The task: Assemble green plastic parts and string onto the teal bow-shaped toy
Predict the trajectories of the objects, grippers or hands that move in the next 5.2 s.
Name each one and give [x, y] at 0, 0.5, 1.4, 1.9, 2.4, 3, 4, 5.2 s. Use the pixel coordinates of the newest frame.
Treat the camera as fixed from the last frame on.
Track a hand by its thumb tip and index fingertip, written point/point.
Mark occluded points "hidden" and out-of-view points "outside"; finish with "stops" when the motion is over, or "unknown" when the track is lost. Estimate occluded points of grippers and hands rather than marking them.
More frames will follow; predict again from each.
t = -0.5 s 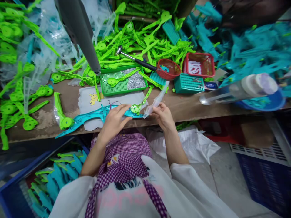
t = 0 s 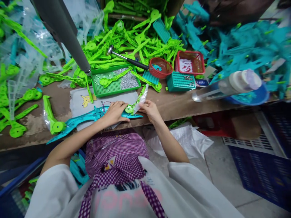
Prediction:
green plastic arm with round end: hidden hidden hidden hidden hidden hidden [145, 28] [121, 69]
left hand: [129, 120]/[129, 105] [128, 121]/[129, 107] [128, 121]/[128, 108] [127, 122]/[128, 108] [127, 121]/[128, 108] [118, 124]/[117, 125] [106, 129]/[107, 128] [110, 76]/[106, 71]
right hand: [138, 103]/[142, 103] [136, 103]/[141, 107] [142, 96]/[148, 88] [142, 95]/[141, 91] [145, 94]/[142, 87] [114, 80]/[112, 80] [141, 38]/[139, 30] [129, 66]/[125, 63]

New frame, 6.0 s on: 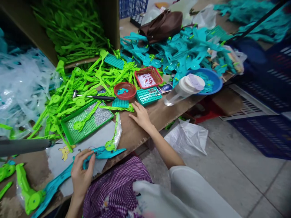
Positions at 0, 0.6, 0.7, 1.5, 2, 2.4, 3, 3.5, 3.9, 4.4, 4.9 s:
green plastic limb cover: [121, 108] [112, 131] [112, 129] [118, 127] [117, 128] [117, 132] [117, 134] [115, 137] [116, 134] stops
left hand: [94, 155]/[93, 153] [120, 142]/[111, 130] [114, 142]/[112, 133] [116, 138]/[119, 131] [116, 137]/[119, 131] [116, 143]/[116, 135] [113, 145]/[113, 142] [114, 145]/[113, 144] [112, 144]/[112, 142] stops
right hand: [131, 114]/[132, 106] [119, 150]/[121, 153] [115, 161]/[114, 154] [120, 122]/[117, 114] [119, 121]/[117, 115] [115, 124]/[117, 115] [117, 124]/[118, 114] [106, 134]/[106, 129] [115, 145]/[112, 139] stops

